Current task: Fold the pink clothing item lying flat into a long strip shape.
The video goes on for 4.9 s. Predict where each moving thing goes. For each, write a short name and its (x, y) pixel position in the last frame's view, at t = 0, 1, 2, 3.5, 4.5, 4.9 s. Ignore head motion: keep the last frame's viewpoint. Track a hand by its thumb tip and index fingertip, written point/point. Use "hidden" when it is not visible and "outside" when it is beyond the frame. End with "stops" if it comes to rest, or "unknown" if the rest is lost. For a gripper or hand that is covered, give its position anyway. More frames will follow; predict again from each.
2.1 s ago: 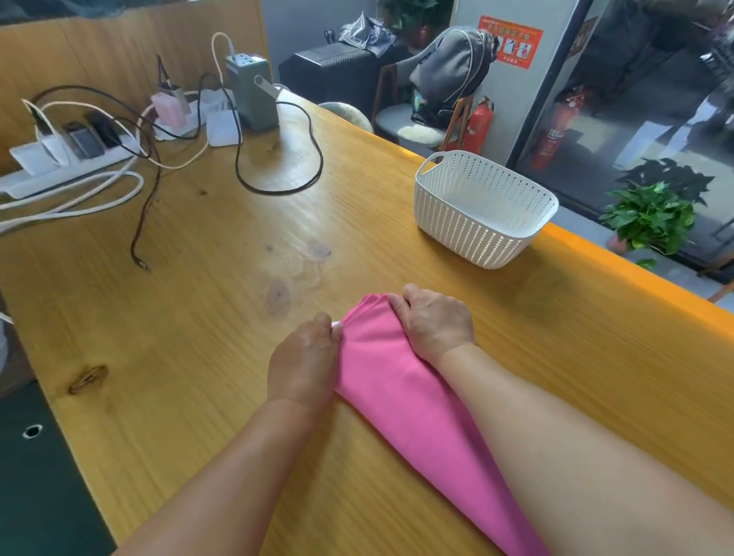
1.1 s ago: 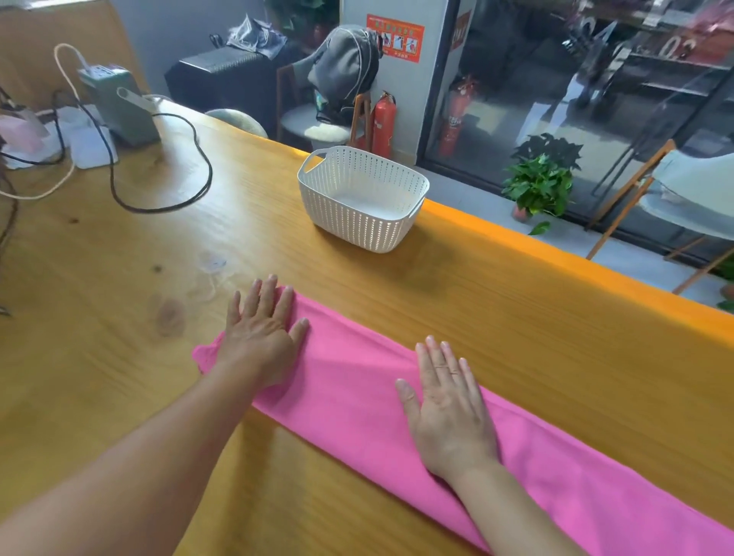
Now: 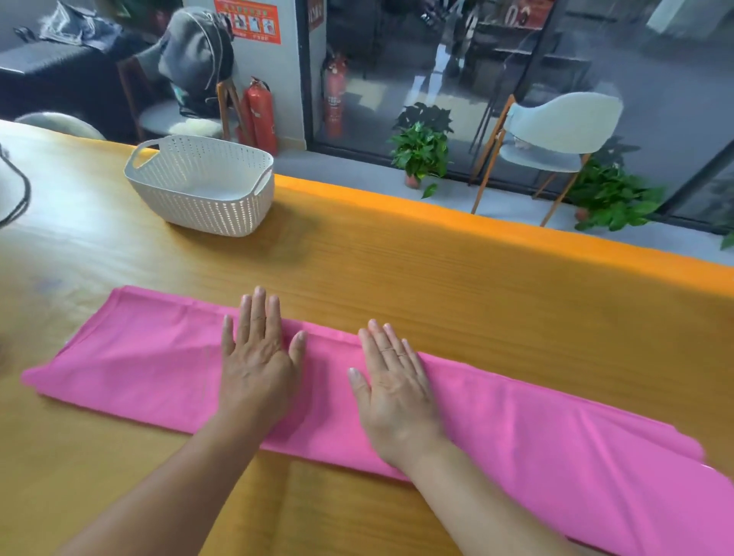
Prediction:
pink garment: (342, 401) (432, 425) (393, 415) (395, 427) (404, 421) (418, 425)
left hand: (298, 328)/(266, 291) (435, 372)/(403, 330) (422, 384)/(387, 340) (515, 464)/(474, 382) (506, 429)/(454, 359) (491, 405)/(443, 348)
right hand: (351, 365)/(361, 319) (555, 433)/(531, 386) (697, 491)/(730, 512) (706, 458)/(713, 477) (663, 404)/(672, 418) (509, 452)/(505, 391)

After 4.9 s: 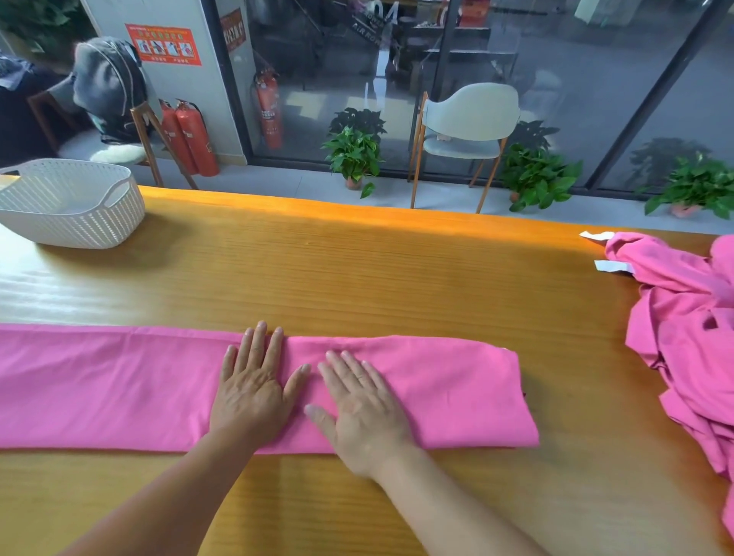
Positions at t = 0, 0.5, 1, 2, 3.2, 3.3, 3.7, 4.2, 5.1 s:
pink garment: (229, 390) (226, 391) (231, 391) (246, 392) (191, 381) (193, 377) (178, 376) (198, 378) (254, 341)
left hand: (303, 365)/(275, 323) (309, 361)/(277, 320) (311, 372)/(282, 328) (162, 334)/(133, 309) (9, 344)/(7, 314) (58, 355)/(70, 317) outside outside (205, 381)/(208, 342)
right hand: (307, 400)/(322, 352) (443, 351)/(468, 314) (428, 372)/(442, 329) (394, 358)/(417, 318) (146, 363)/(172, 322) (129, 366)/(152, 329) (115, 372)/(135, 337) (107, 370)/(133, 336) (303, 277)/(343, 255)

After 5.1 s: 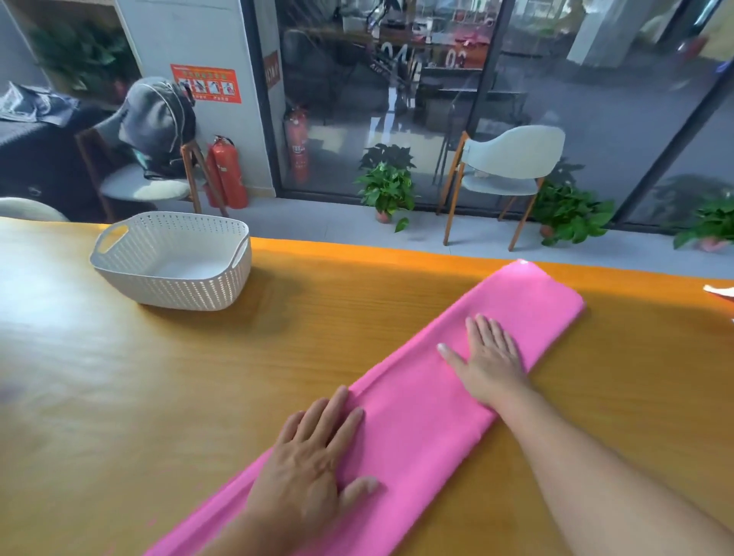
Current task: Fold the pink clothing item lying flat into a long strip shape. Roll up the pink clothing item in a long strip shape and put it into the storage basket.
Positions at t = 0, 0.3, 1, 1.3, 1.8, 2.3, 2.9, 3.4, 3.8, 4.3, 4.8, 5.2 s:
pink garment: (404, 422) (416, 414) (412, 459) (412, 472) outside outside outside outside (456, 552) (459, 555) (461, 538) (455, 518)
left hand: (377, 482)/(352, 423) (393, 479)/(389, 422) (416, 440)/(413, 397) outside/(360, 480) outside outside outside outside outside outside outside outside
right hand: (443, 344)/(476, 316) (426, 343)/(465, 327) (429, 390)/(440, 358) outside/(391, 496) outside outside outside outside outside outside outside outside

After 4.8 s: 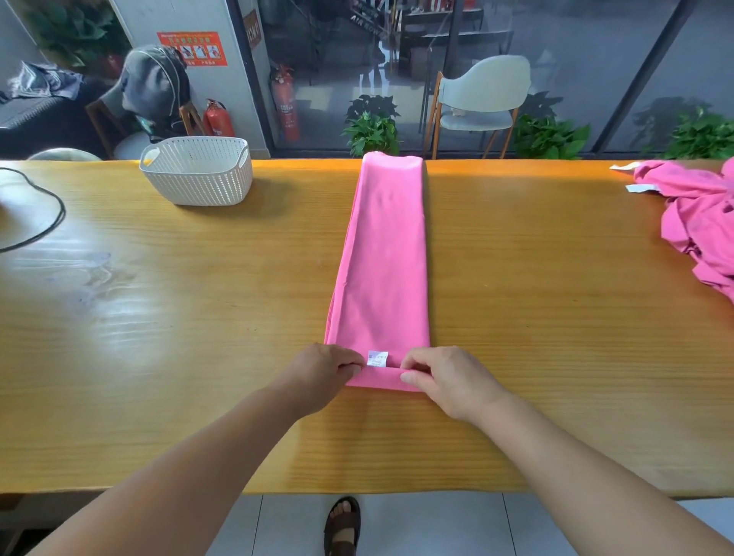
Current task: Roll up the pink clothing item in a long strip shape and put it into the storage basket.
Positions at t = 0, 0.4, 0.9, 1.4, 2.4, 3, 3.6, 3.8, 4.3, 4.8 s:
pink garment: (383, 269) (383, 267) (382, 261) (382, 253) (379, 265) (379, 258) (375, 243) (374, 238) (371, 234) (372, 228)
left hand: (355, 363)/(364, 369) (361, 355)/(363, 364) (367, 355)/(378, 352) (364, 332)/(377, 339) (371, 360)/(384, 353) (376, 359)/(379, 355) (373, 321)/(376, 320) (377, 333)/(373, 329) (372, 309)/(375, 310) (376, 319)/(371, 312)
right hand: (401, 373)/(403, 372) (401, 365)/(401, 368) (392, 368)/(397, 365) (396, 342)/(395, 344) (398, 365)/(397, 361) (392, 372)/(399, 361) (392, 326)/(394, 320) (392, 321)/(397, 316) (393, 321)/(401, 315) (395, 303)/(396, 302)

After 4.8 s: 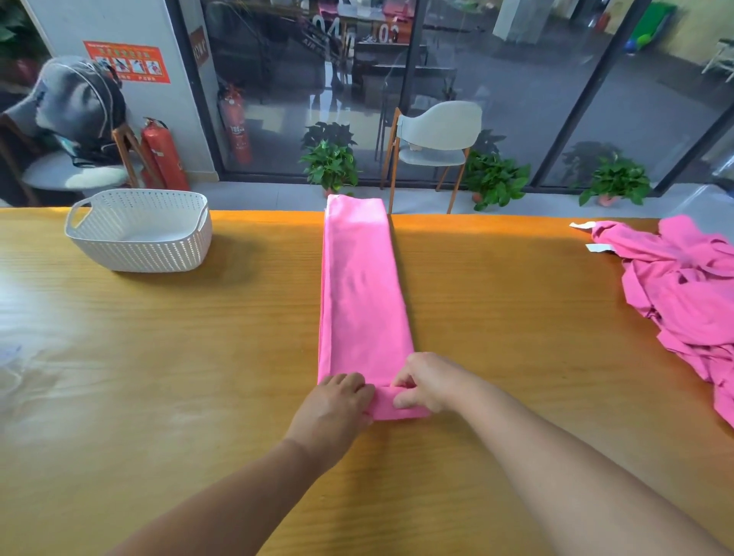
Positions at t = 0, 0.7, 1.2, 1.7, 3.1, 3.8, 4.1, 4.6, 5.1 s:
pink garment: (362, 312) (369, 323) (369, 324) (368, 316) (366, 294) (363, 326) (362, 323) (360, 310) (353, 320)
left hand: (373, 423)/(365, 411) (378, 410)/(380, 402) (377, 417)/(376, 396) (378, 385)/(377, 370) (370, 359)/(369, 351) (381, 391)/(376, 367) (372, 378)/(366, 365) (374, 345)/(370, 338) (363, 362)/(354, 353)
right hand: (393, 402)/(393, 399) (401, 428)/(394, 399) (406, 409)/(392, 383) (394, 402)/(387, 382) (388, 374)/(397, 348) (395, 394)/(395, 372) (392, 372)/(389, 352) (392, 362)/(383, 340) (384, 348)/(376, 335)

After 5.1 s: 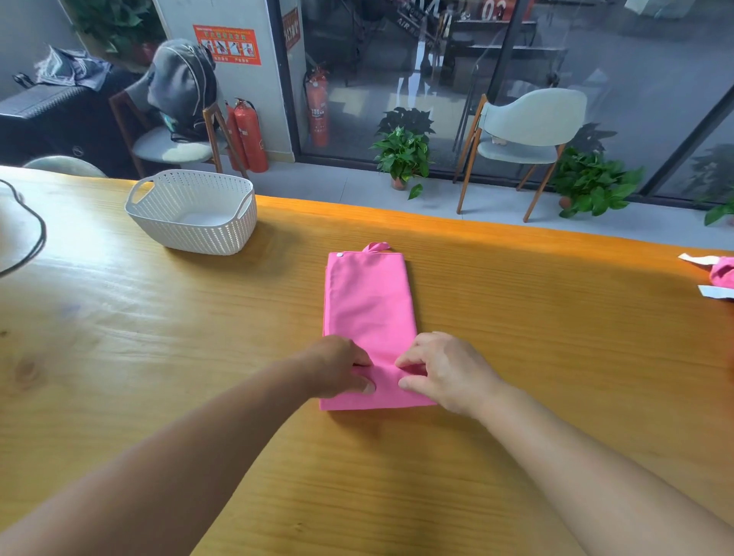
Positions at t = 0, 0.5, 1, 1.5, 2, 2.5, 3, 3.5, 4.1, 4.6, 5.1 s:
pink garment: (370, 337) (376, 333) (365, 372) (374, 361) (369, 356) (378, 380) (373, 364) (379, 343) (378, 321) (365, 302) (352, 328)
left hand: (372, 386)/(368, 372) (380, 391)/(377, 354) (367, 425)/(346, 406) (371, 425)/(376, 376) (367, 392)/(366, 360) (367, 424)/(373, 375) (375, 370)/(371, 344) (373, 343)/(376, 323) (366, 342)/(377, 300) (377, 312)/(366, 288) (372, 332)/(347, 314)
right hand: (397, 376)/(394, 358) (395, 394)/(410, 375) (392, 431)/(391, 394) (392, 413)/(390, 380) (396, 397)/(385, 358) (399, 417)/(393, 390) (393, 397)/(400, 369) (393, 351)/(385, 324) (386, 335)/(394, 300) (398, 280)/(387, 305) (414, 309)/(418, 311)

